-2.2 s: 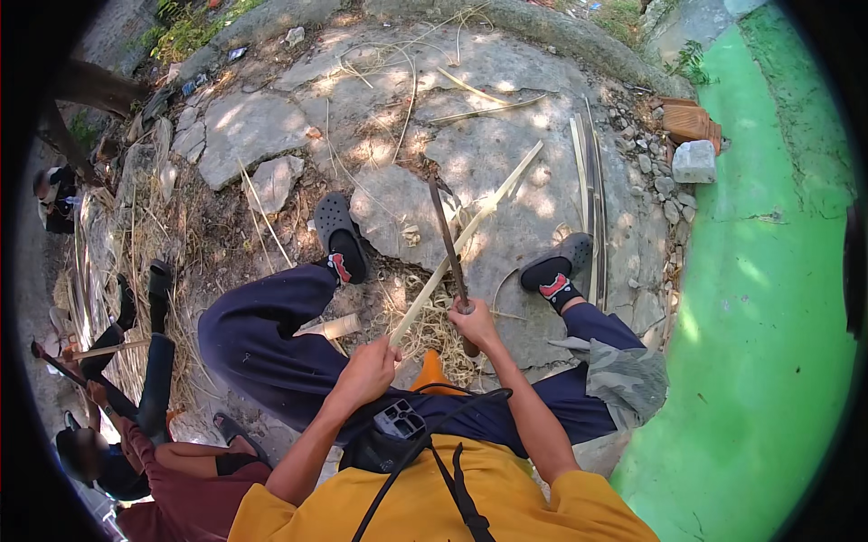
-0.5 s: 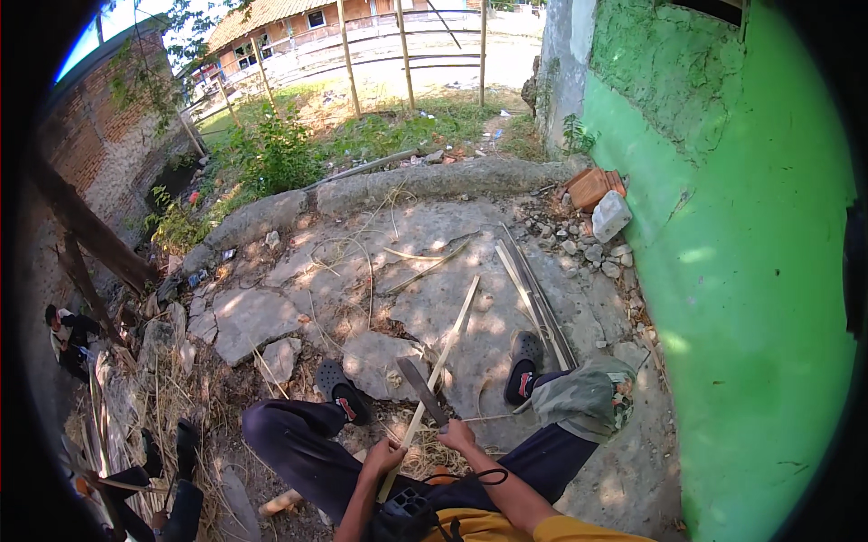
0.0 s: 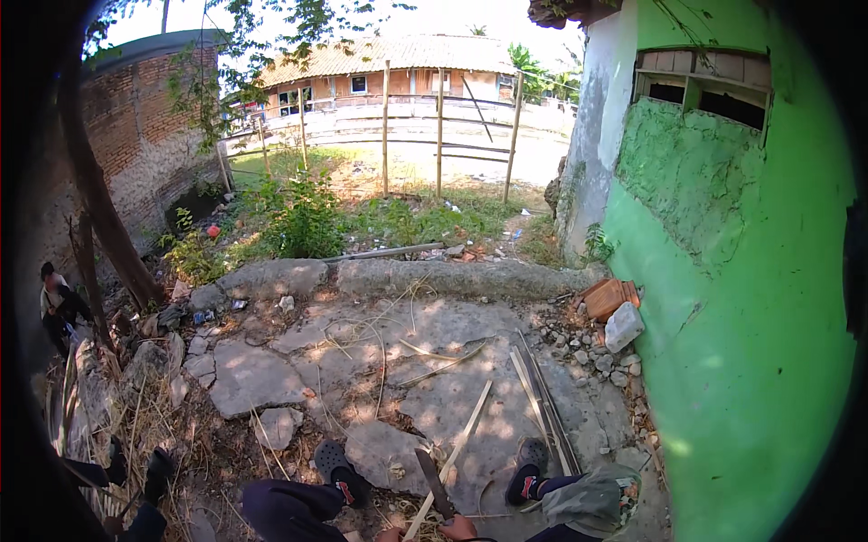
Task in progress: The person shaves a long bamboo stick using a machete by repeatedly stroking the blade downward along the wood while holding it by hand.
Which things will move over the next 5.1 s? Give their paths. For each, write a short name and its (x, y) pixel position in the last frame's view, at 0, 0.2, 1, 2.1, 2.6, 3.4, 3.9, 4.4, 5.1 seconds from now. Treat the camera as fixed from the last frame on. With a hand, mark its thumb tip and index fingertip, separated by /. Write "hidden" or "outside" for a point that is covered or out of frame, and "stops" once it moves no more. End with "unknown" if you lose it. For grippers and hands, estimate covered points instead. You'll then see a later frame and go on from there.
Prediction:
long pale bamboo strip: (446, 469) (452, 463) (442, 479) (425, 490) (429, 485) (425, 499) (429, 497) (426, 497) (434, 480)
machete with wooden handle: (439, 493) (444, 488) (447, 494) (479, 486) (473, 485) (456, 478) (453, 482) (444, 486) (418, 494)
left hand: (412, 533)/(407, 530) (423, 533)/(415, 530) (413, 535)/(407, 535) (406, 523)/(401, 516) outside (426, 506)/(436, 516) (420, 517)/(416, 521) (419, 516)/(422, 529) (420, 506)/(415, 514)
right hand: (436, 525)/(449, 522) (440, 518)/(453, 514) (445, 526)/(455, 517) (464, 501)/(465, 505) (459, 499)/(458, 506) (454, 500)/(454, 502) (456, 505)/(454, 506) (452, 510)/(455, 510) (446, 522)/(448, 515)

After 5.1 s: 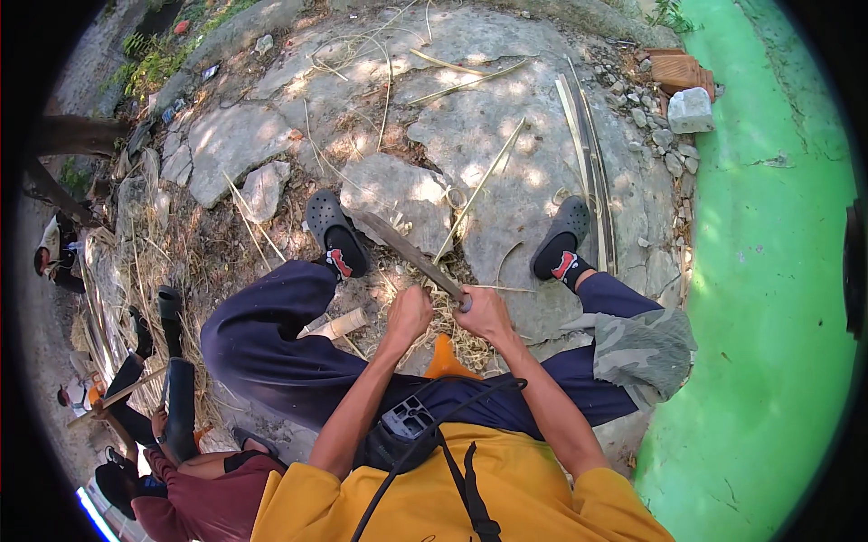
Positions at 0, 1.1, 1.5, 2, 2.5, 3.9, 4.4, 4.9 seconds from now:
long pale bamboo strip: (445, 247) (432, 232) (424, 258) (417, 262) (422, 262) (421, 262) (410, 267) (408, 270)
machete with wooden handle: (425, 266) (413, 255) (417, 257) (417, 243) (409, 257) (418, 239) (403, 248) (402, 235)
left hand: (426, 286)/(420, 295) (416, 271)/(410, 279) (417, 275)/(416, 287) (424, 275)/(429, 286) (409, 298)/(408, 315) (414, 287)/(407, 301) (404, 288)/(398, 304) (404, 290)/(397, 304)
right hand: (457, 308)/(460, 298) (443, 280)/(443, 270) (447, 292)/(443, 281) (442, 279)/(443, 265) (439, 294)/(440, 279) (444, 282)/(447, 270) (434, 286)/(435, 274) (434, 279)/(439, 269)

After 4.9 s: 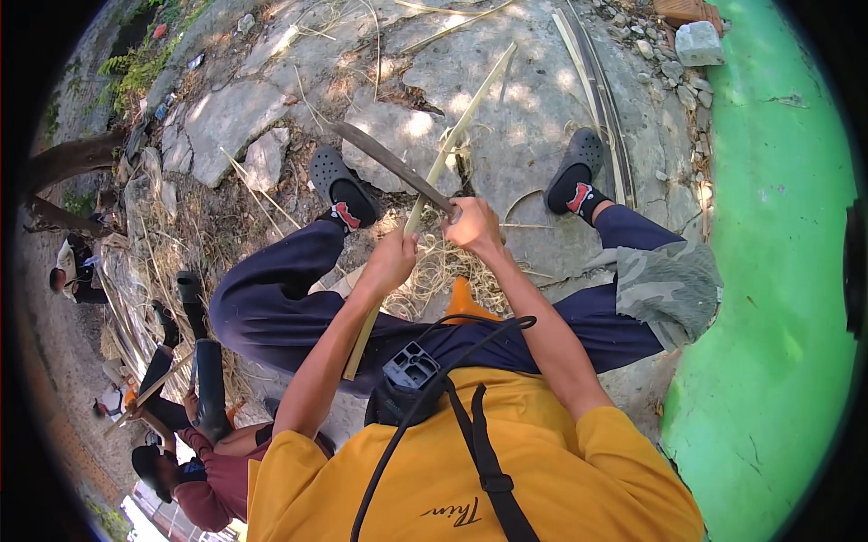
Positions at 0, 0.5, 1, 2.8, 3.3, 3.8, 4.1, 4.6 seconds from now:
long pale bamboo strip: (418, 210) (418, 219) (417, 221) (444, 206) (461, 201) (455, 209) (450, 203) (448, 206)
machete with wooden handle: (410, 176) (427, 171) (418, 185) (483, 166) (526, 196) (510, 210) (511, 210) (515, 193)
left hand: (414, 231)/(409, 246) (410, 252)/(405, 268) (412, 258)/(409, 270) (434, 222)/(423, 221) (452, 232)/(451, 235) (449, 219)/(445, 226) (446, 209)/(440, 217) (443, 214)/(441, 221)
right hand: (446, 218)/(450, 207) (457, 207)/(460, 197) (453, 212)/(454, 200) (481, 208)/(489, 201) (512, 215)/(516, 221) (501, 229)/(509, 234) (503, 228)/(509, 232) (500, 214)/(504, 219)

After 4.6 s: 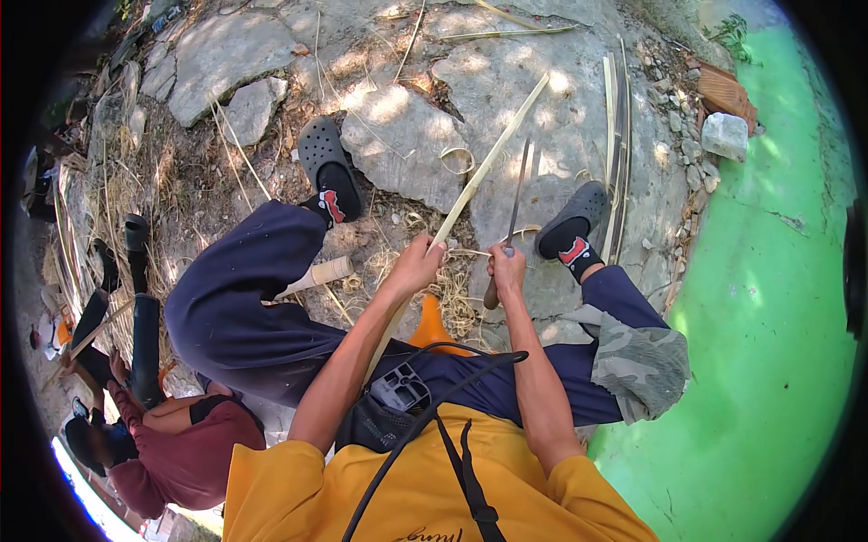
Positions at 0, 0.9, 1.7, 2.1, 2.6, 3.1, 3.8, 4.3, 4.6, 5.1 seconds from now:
long pale bamboo strip: (446, 228) (449, 235) (458, 210) (453, 210) (457, 215) (452, 278) (462, 221) (458, 217) (455, 218) (442, 234)
machete with wooden handle: (511, 226) (468, 208) (475, 205) (483, 200) (464, 193) (530, 214) (496, 222) stops
left hand: (441, 237)/(435, 241) (451, 239)/(450, 254) (445, 233)/(444, 246) (441, 233)/(438, 242) (449, 235)/(441, 244) (404, 265)/(385, 248) (371, 234)/(367, 227) (374, 200)/(370, 198) (377, 197)/(372, 194) (363, 252)/(358, 243)
right hand: (491, 243)/(494, 249) (469, 249)/(475, 248) (466, 244)/(472, 232) (473, 235)/(479, 230) (462, 231)/(470, 224) (508, 233)/(516, 236) (481, 256)/(500, 248) (493, 265)/(504, 253) (490, 268)/(501, 255) (468, 264)/(474, 249)

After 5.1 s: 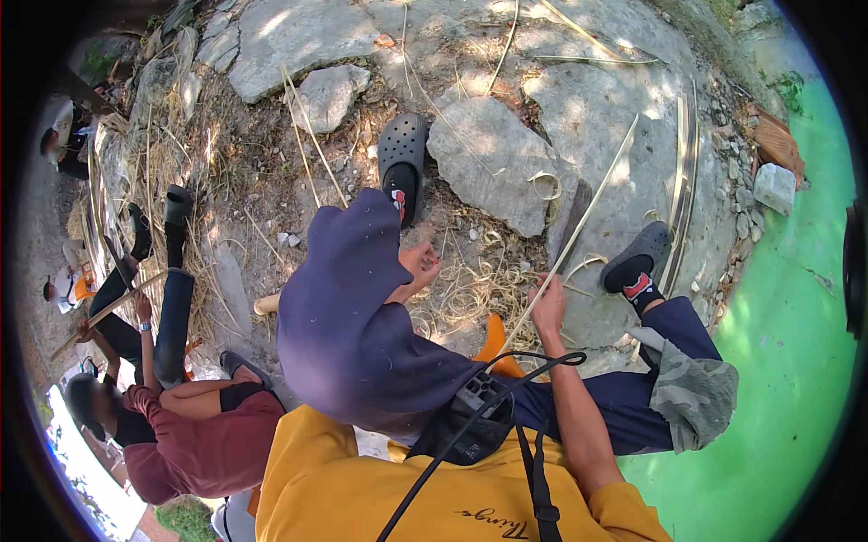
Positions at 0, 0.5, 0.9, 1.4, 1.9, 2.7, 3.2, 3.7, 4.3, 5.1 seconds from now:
long pale bamboo strip: (556, 267) (564, 269) (567, 263) (565, 260) (565, 259) (573, 247) (624, 299) (587, 318) (578, 330) (593, 325)
machete with wooden handle: (564, 249) (562, 257) (563, 256) (562, 254) (562, 255) (553, 254) (556, 244) (608, 266) (563, 236) (561, 244)
left hand: (434, 263)/(430, 253) (425, 269)/(427, 266) (422, 270)/(426, 270) (431, 262)/(429, 262) (433, 261)/(434, 257) (182, 237)/(156, 219) (546, 262)/(520, 249) (527, 253)/(527, 264) (527, 260)/(534, 267) (537, 266)/(533, 272)
right hand: (536, 288)/(544, 274) (529, 296)/(533, 285) (526, 296)/(531, 286) (527, 294)/(530, 285) (531, 293)/(534, 286) (533, 285)/(559, 280) (539, 265)/(549, 271) (593, 270)/(588, 279) (565, 280)/(575, 271) (558, 283)/(567, 273)

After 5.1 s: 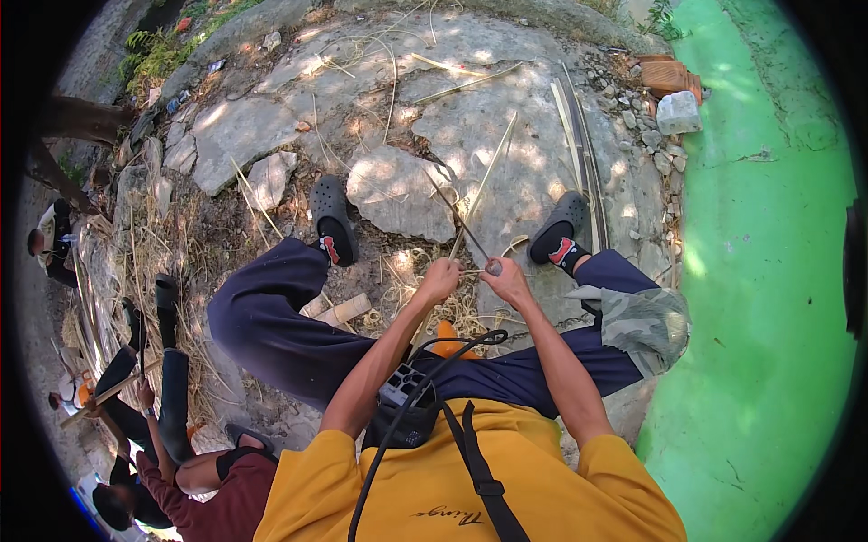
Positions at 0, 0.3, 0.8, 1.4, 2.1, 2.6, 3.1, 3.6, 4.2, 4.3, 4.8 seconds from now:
long pale bamboo strip: (454, 252) (448, 250) (451, 255) (439, 252) (433, 253) (433, 252) (411, 217) (380, 106) (543, 6) outside (498, 26)
machete with wooden handle: (472, 237) (456, 239) (458, 220) (442, 220) (448, 204) (446, 211) (429, 205) (461, 171) (541, 175) (540, 177) (519, 175)
left hand: (456, 261)/(456, 269) (451, 255)/(454, 271) (455, 255)/(454, 272) (444, 252)/(439, 267) (440, 253)/(435, 268) (437, 255)/(435, 271) (395, 237)/(386, 223) (411, 114)/(406, 100) (545, 72)/(552, 76) (556, 67)/(578, 65) (538, 6)/(513, 2)
right hand: (480, 270)/(488, 261) (476, 275)/(482, 265) (479, 256)/(482, 243) (467, 253)/(469, 245) (472, 237)/(473, 232) (469, 247)/(469, 239) (437, 245)/(445, 245) (452, 221)/(459, 225) (524, 214)/(527, 220) (523, 217)/(526, 221) (503, 216)/(506, 219)

